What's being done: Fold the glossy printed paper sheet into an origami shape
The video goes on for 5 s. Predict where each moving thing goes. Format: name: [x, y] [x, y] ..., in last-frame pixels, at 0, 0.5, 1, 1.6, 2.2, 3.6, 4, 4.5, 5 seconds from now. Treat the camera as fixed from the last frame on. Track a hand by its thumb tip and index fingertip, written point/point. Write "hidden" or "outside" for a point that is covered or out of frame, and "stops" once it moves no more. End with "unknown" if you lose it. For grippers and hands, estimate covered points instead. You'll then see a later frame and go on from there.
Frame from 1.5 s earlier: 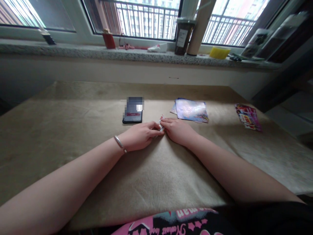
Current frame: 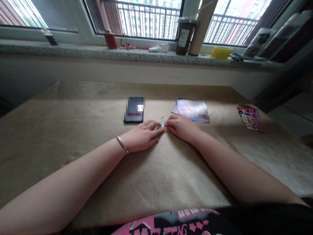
small folded glossy printed paper: [163, 125] [164, 125] [165, 125] [164, 125] [163, 129] stops
left hand: [158, 139]/[165, 130] [157, 139]/[161, 132] [155, 136]/[160, 131] [156, 136]/[162, 130] [157, 136]/[163, 133] [157, 131]/[156, 132] [155, 128]/[156, 129] [155, 129]/[155, 130] [155, 129]/[154, 131]
right hand: [168, 126]/[165, 127] [172, 129]/[168, 131] [176, 128]/[173, 131] [170, 127]/[169, 128] [165, 133]/[164, 128] [166, 130]/[165, 131] [165, 129]/[166, 129] [170, 130]/[171, 132] [172, 127]/[172, 129]

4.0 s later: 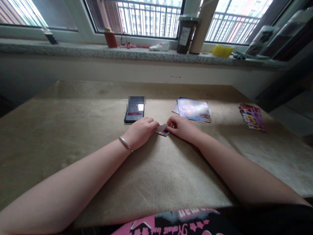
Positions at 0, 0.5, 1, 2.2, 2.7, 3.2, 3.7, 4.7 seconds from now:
left hand: [157, 127]/[157, 128] [157, 129]/[156, 130] [156, 129]/[155, 130] [160, 130]/[159, 131] [156, 129]/[153, 132] [152, 129]/[150, 131] stops
right hand: [166, 129]/[167, 128] [172, 130]/[172, 131] [173, 127]/[173, 128] [166, 130]/[167, 132] [170, 130]/[171, 132] [173, 131]/[173, 131] stops

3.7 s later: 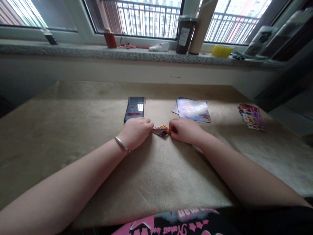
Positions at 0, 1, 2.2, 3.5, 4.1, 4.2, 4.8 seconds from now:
left hand: [150, 129]/[147, 131] [150, 129]/[147, 131] [148, 129]/[147, 131] [156, 129]/[158, 130] [156, 131]/[158, 133] [155, 132]/[157, 134] [152, 134]/[155, 137]
right hand: [173, 132]/[172, 132] [171, 132]/[171, 133] [173, 132]/[173, 132] [167, 123]/[167, 123] [168, 130]/[167, 131] [169, 130]/[168, 132] [172, 133]/[170, 136]

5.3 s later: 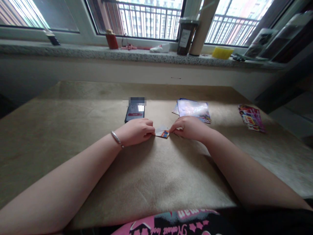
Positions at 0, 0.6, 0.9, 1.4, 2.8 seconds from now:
left hand: [150, 134]/[152, 136] [151, 132]/[155, 135] [151, 133]/[157, 133] [158, 133]/[158, 131] [157, 121]/[156, 123]
right hand: [175, 131]/[169, 133] [168, 129]/[165, 129] [165, 139]/[163, 133] [167, 128]/[167, 130] [164, 129]/[163, 130]

